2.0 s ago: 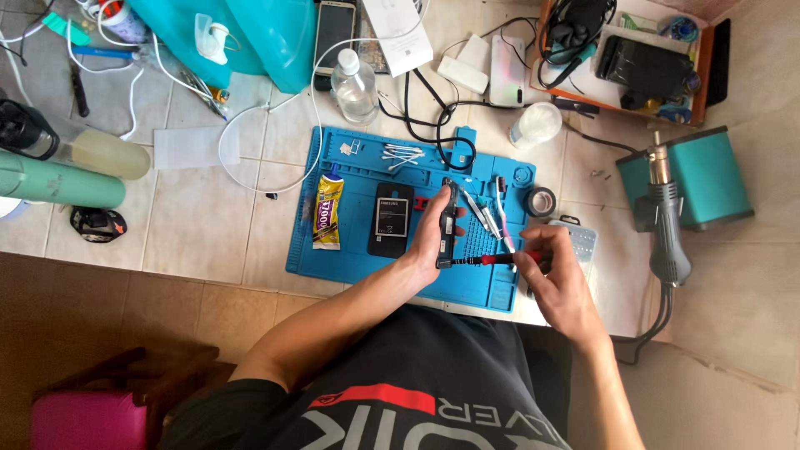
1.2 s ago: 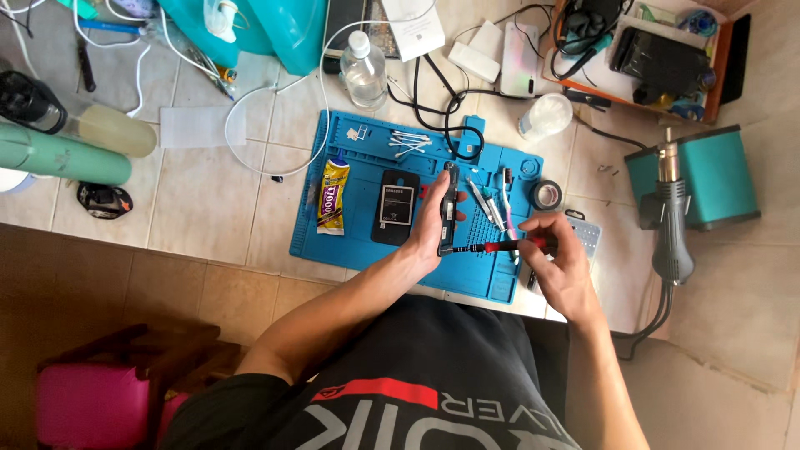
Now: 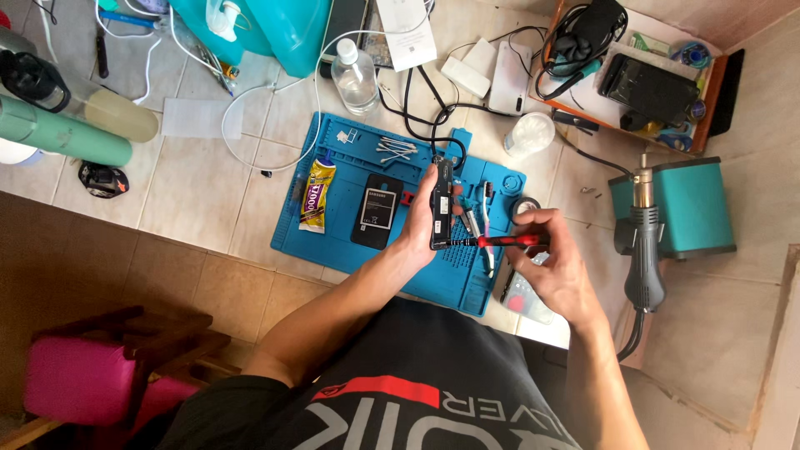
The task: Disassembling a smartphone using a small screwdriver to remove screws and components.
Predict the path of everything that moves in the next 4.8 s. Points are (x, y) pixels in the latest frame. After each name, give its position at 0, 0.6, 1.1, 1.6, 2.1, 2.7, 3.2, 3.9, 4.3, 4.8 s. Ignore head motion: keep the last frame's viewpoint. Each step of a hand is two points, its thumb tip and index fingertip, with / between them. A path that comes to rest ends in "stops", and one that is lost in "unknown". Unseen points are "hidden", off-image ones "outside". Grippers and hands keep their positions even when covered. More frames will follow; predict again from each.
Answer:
black smartphone with back cover removed: (441, 204) (440, 201) (433, 200) (429, 200) (430, 197) (425, 193) (422, 199) (415, 190) (417, 187) (422, 189)
red and black precision screwdriver: (498, 241) (488, 242) (472, 244) (468, 248) (469, 245) (478, 244) (453, 259) hidden hidden hidden
left hand: (434, 167)/(446, 169) (434, 162)/(448, 166) (426, 165)/(440, 166) (422, 163)/(438, 163) (423, 160)/(439, 161) (419, 155)/(437, 159) (404, 159)/(446, 171) (396, 149)/(442, 162) (398, 147)/(444, 160) (403, 147)/(451, 162)
right hand: (506, 244)/(515, 220) (495, 240)/(508, 224) (483, 251)/(508, 217) (493, 251)/(507, 226) (491, 249)/(505, 223) (491, 255)/(506, 245) (452, 279)/(462, 276) (403, 244)/(415, 248) (409, 243)/(422, 238) (407, 243)/(416, 244)

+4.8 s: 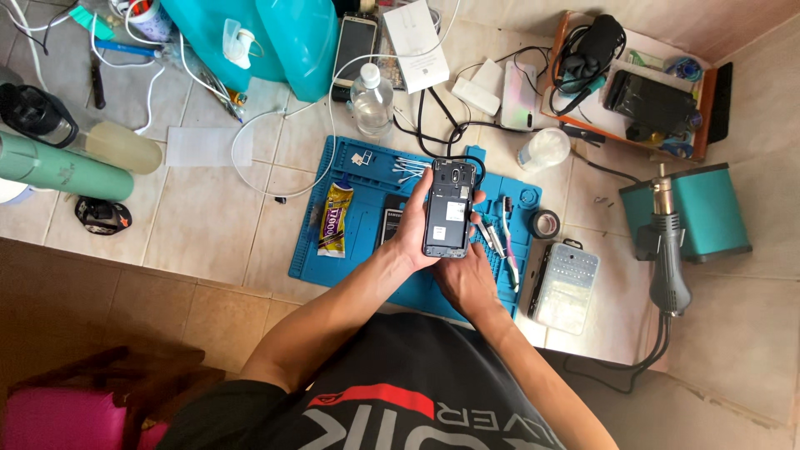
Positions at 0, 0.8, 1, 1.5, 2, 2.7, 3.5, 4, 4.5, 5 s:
black smartphone with back cover removed: (449, 209) (449, 212) (459, 232) (464, 220) (467, 212) stops
black tweezers: hidden (500, 240) (520, 246) (510, 245) (504, 258) (497, 262) stops
left hand: (429, 168)/(476, 181) (431, 174)/(475, 183) (443, 191)/(482, 203) (449, 183)/(489, 197) (451, 168)/(495, 186) (450, 170)/(493, 186) (448, 172)/(487, 188) stops
right hand: (429, 263)/(439, 263) (490, 268)/(492, 240) (514, 249)/(513, 243) (506, 252)/(509, 244) (487, 262)/(489, 253) (479, 265)/(482, 259) (483, 265)/(485, 264) stops

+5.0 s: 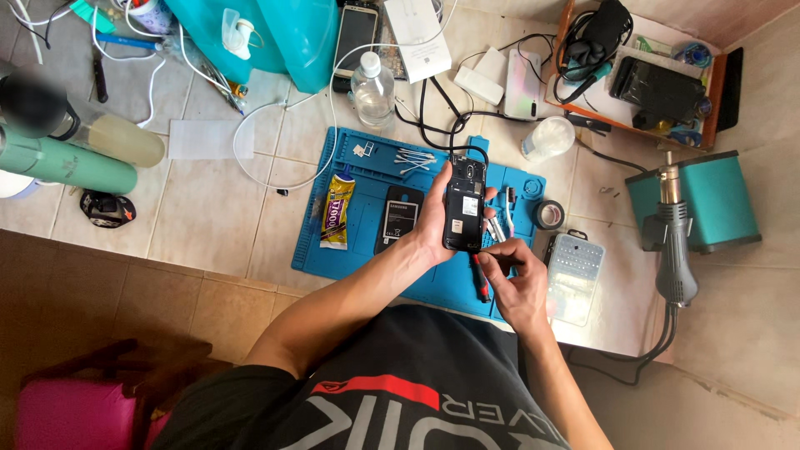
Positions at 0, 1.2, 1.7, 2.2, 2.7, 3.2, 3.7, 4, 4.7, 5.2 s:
black smartphone with back cover removed: (465, 204) (464, 203) (464, 203) (464, 206) (441, 259) (440, 271) (440, 268) (438, 268) (440, 269) (435, 249)
black tweezers: (498, 255) (495, 256) (492, 259) (498, 256) (520, 239) (478, 215) (470, 216) (470, 215) (471, 215) (497, 242)
left hand: (449, 163)/(488, 178) (447, 161)/(485, 175) (447, 163)/(484, 176) (447, 165)/(481, 181) (429, 218)/(463, 232) (441, 235)/(448, 249) (450, 231)/(458, 244) (456, 227)/(458, 239) (450, 233)/(453, 240) (425, 207)/(458, 226)
right hand: (481, 256)/(483, 256) (479, 260)/(482, 257) (480, 259)/(483, 261) (493, 254)/(494, 260) (520, 240)/(521, 246) (479, 213)/(482, 216) (470, 217)/(472, 219) (467, 216)/(470, 218) (466, 216)/(471, 216) (491, 245)/(495, 242)

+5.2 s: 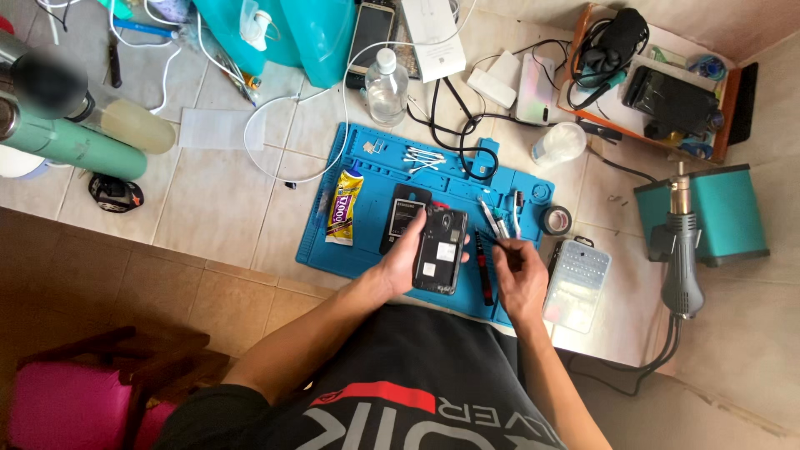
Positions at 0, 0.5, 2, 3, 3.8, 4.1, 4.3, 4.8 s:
black smartphone with back cover removed: (440, 249) (478, 207) (455, 239) (453, 242) (457, 239) stops
red and black precision screwdriver: (484, 270) hidden (544, 260) (559, 285) (540, 276) (543, 269) (550, 266) (531, 278)
black tweezers: (502, 245) (469, 282) stops
left hand: (432, 207)/(464, 227) (448, 158)/(506, 172) (441, 201)/(483, 213) (434, 206)/(472, 213) (444, 203)/(482, 213) (444, 203)/(482, 215) (444, 199)/(481, 212) (449, 198)/(483, 210)
right hand: (496, 247)/(500, 245) (463, 279)/(466, 272) (565, 267)/(567, 268) (549, 274)/(552, 276) (554, 274)/(553, 277) (543, 275)/(548, 272) (562, 270)/(560, 267) (528, 272)/(533, 275)

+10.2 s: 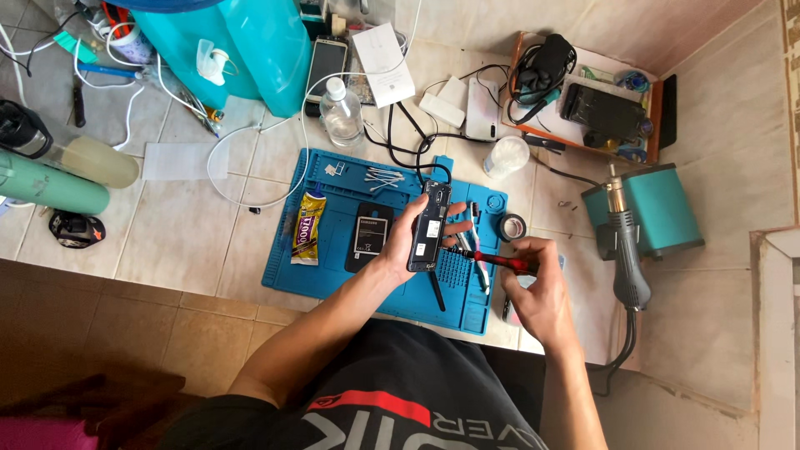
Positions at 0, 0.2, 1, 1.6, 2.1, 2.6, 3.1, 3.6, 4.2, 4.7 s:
right hand: (503, 266)/(517, 248) (506, 255)/(511, 253) (495, 264)/(511, 239) (494, 259)/(501, 247) (490, 265)/(504, 240) (491, 262)/(508, 236) (500, 261)/(517, 233) (506, 250)/(514, 234) (503, 265)/(513, 238) (506, 253)/(514, 247)

